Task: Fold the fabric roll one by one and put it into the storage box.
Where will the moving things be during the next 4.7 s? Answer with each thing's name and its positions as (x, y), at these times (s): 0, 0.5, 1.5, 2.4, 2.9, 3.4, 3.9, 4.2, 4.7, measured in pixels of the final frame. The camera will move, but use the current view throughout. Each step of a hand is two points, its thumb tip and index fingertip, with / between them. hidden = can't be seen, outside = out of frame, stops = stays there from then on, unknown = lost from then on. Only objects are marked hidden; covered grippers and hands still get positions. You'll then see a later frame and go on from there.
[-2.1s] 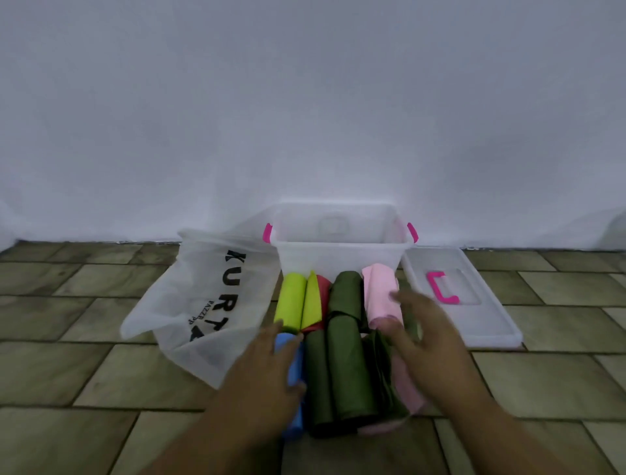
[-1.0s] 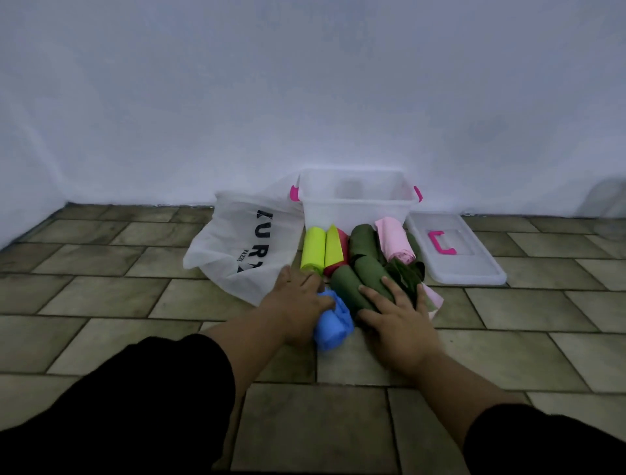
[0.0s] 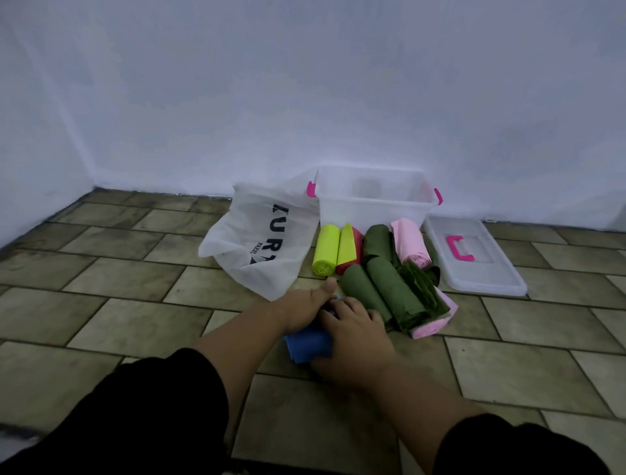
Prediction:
blue fabric roll: (310, 343) (315, 345) (309, 319) (324, 319) (325, 318) (328, 323) (358, 150) (345, 193) (336, 195)
left hand: (336, 277)/(337, 298) (314, 313)/(311, 299) (315, 275)/(330, 250) (317, 334)/(321, 309) (325, 306)/(295, 288) (339, 294)/(329, 277) (342, 148)/(327, 144) (345, 194)/(314, 171) (345, 195)/(315, 170)
right hand: (310, 356)/(310, 309) (307, 378)/(311, 329) (287, 340)/(311, 311) (330, 322)/(327, 308) (332, 315)/(340, 314) (329, 322)/(331, 302) (359, 159)/(370, 132) (349, 201)/(351, 203) (337, 203)/(341, 205)

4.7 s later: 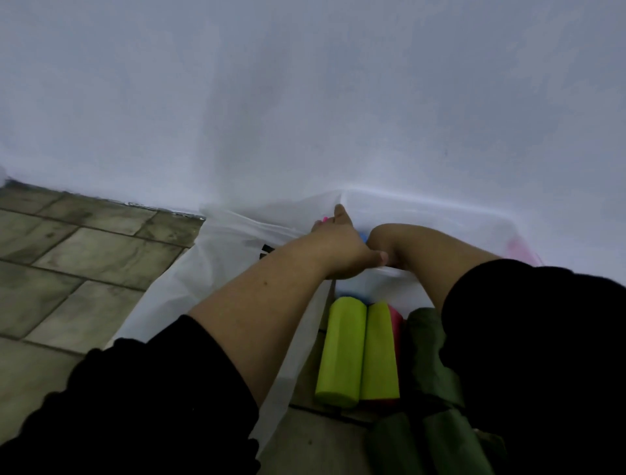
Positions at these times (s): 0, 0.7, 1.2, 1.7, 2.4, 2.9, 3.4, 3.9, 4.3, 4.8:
dark green fabric roll: (393, 446) (393, 446) outside outside outside outside outside outside outside outside
left hand: (384, 253)/(336, 198) (408, 392)/(425, 367) outside/(408, 470) outside/(346, 469) outside outside/(332, 463) outside (336, 466)/(345, 438) outside/(351, 441) outside/(378, 460)
right hand: (365, 255)/(370, 255) (450, 463)/(457, 457) outside outside outside outside outside outside outside outside

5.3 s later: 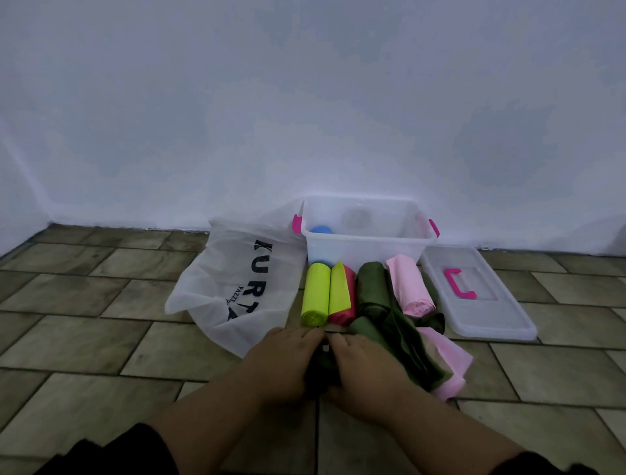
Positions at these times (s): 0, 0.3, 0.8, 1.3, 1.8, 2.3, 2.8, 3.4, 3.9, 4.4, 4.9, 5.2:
dark green fabric roll: (322, 367) (318, 347) (329, 300) (372, 216) (340, 230) stops
dark green fabric roll: (386, 346) (386, 346) (386, 346) (386, 346) (386, 346) (386, 346) (386, 346) (314, 428) (321, 415) (329, 401) (334, 388) (341, 381)
left hand: (322, 372)/(329, 332) (329, 359)/(303, 325) (333, 282)/(307, 258) (342, 230)/(306, 202) (342, 230)/(309, 203) (340, 230)/(306, 203) (342, 373)/(339, 334) (352, 344)/(352, 351) (347, 334)/(347, 356) (343, 351)/(344, 344) (332, 392)/(330, 362) (331, 402)/(334, 365)
right hand: (323, 377)/(324, 340) (324, 362)/(332, 334) (328, 311)/(337, 298) (364, 216)/(375, 217) (347, 244)/(353, 248) (358, 226)/(359, 227) (369, 338)/(372, 336) (330, 415)/(306, 373) (337, 420)/(318, 376) (339, 413)/(327, 377) (353, 422)/(344, 377) (351, 393)/(345, 355)

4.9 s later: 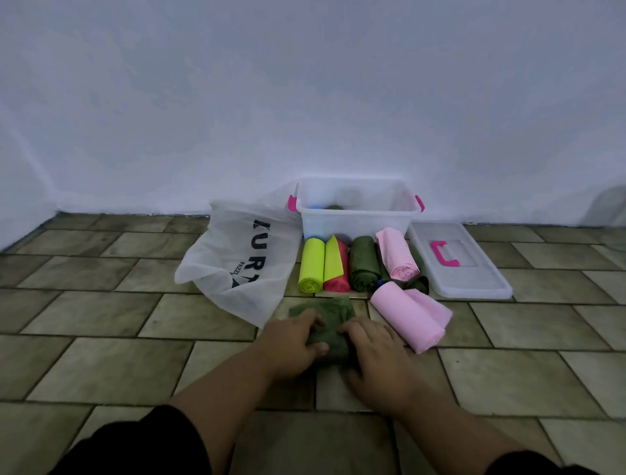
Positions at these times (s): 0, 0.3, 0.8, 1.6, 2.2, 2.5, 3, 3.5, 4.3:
dark green fabric roll: (328, 335) (333, 330) (334, 326) (373, 218) (350, 215) (349, 215) (352, 209) stops
pink fabric roll: (410, 316) (410, 316) (410, 316) (410, 316) (410, 316) (410, 316) (410, 316) (359, 314) (352, 337)
left hand: (327, 342)/(325, 319) (327, 351)/(329, 321) (338, 320)/(325, 321) (332, 195)/(317, 182) (333, 206)/(298, 189) (333, 206)/(298, 189) (346, 225)/(340, 217) (336, 289)/(332, 291) (363, 317)/(357, 320)
right hand: (345, 365)/(337, 330) (343, 343)/(338, 313) (342, 330)/(355, 325) (364, 222)/(375, 203) (358, 217)/(357, 219) (356, 218)/(359, 217) (397, 289)/(402, 285) (361, 333)/(358, 308) (358, 343)/(365, 331)

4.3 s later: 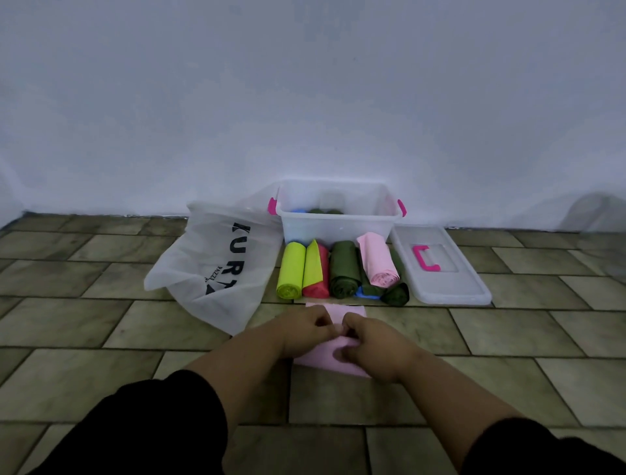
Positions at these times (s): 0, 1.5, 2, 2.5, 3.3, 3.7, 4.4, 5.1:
pink fabric roll: (331, 345) (355, 224) (351, 218) stops
lime yellow fabric roll: (292, 270) (292, 270) (292, 270) (292, 270) (308, 301) (320, 345) (311, 356) (321, 341)
left hand: (341, 325)/(335, 328) (329, 193)/(307, 185) (318, 209)/(289, 189) (317, 207)/(290, 186) (316, 311)/(315, 308) (331, 323)/(323, 324) (329, 300)/(326, 318) (323, 356)/(323, 317)
right hand: (334, 353)/(342, 340) (357, 224)/(358, 207) (356, 218)/(358, 217) (360, 216)/(361, 218) (308, 340)/(318, 304) (350, 342)/(333, 311) (330, 367)/(303, 326) (330, 350)/(318, 329)

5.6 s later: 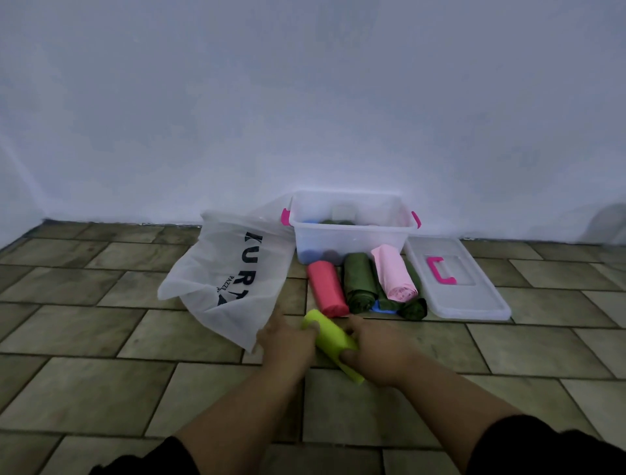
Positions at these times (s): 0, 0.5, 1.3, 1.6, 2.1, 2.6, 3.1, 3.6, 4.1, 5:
lime yellow fabric roll: (334, 345) (337, 353) (374, 204) (371, 212) (367, 224) (366, 223) (379, 225) stops
red fabric roll: (328, 288) (328, 288) (328, 288) (328, 288) (328, 288) (328, 288) (328, 288) (328, 288) (328, 288) (322, 319)
left hand: (313, 320)/(281, 306) (342, 328)/(323, 309) (327, 232)/(306, 204) (335, 234)/(309, 204) (335, 220)/(304, 194) (336, 221)/(305, 196) (340, 223)/(339, 222) (349, 235)/(345, 241) (352, 207)/(351, 198) (328, 315)/(317, 327)
right hand: (339, 350)/(343, 325) (336, 362)/(354, 349) (379, 210)/(391, 195) (374, 224)/(379, 226) (376, 229)/(382, 229) (377, 230)/(380, 230) (359, 232)/(351, 230) (368, 235)/(363, 235) (363, 203)/(359, 202) (320, 342)/(334, 320)

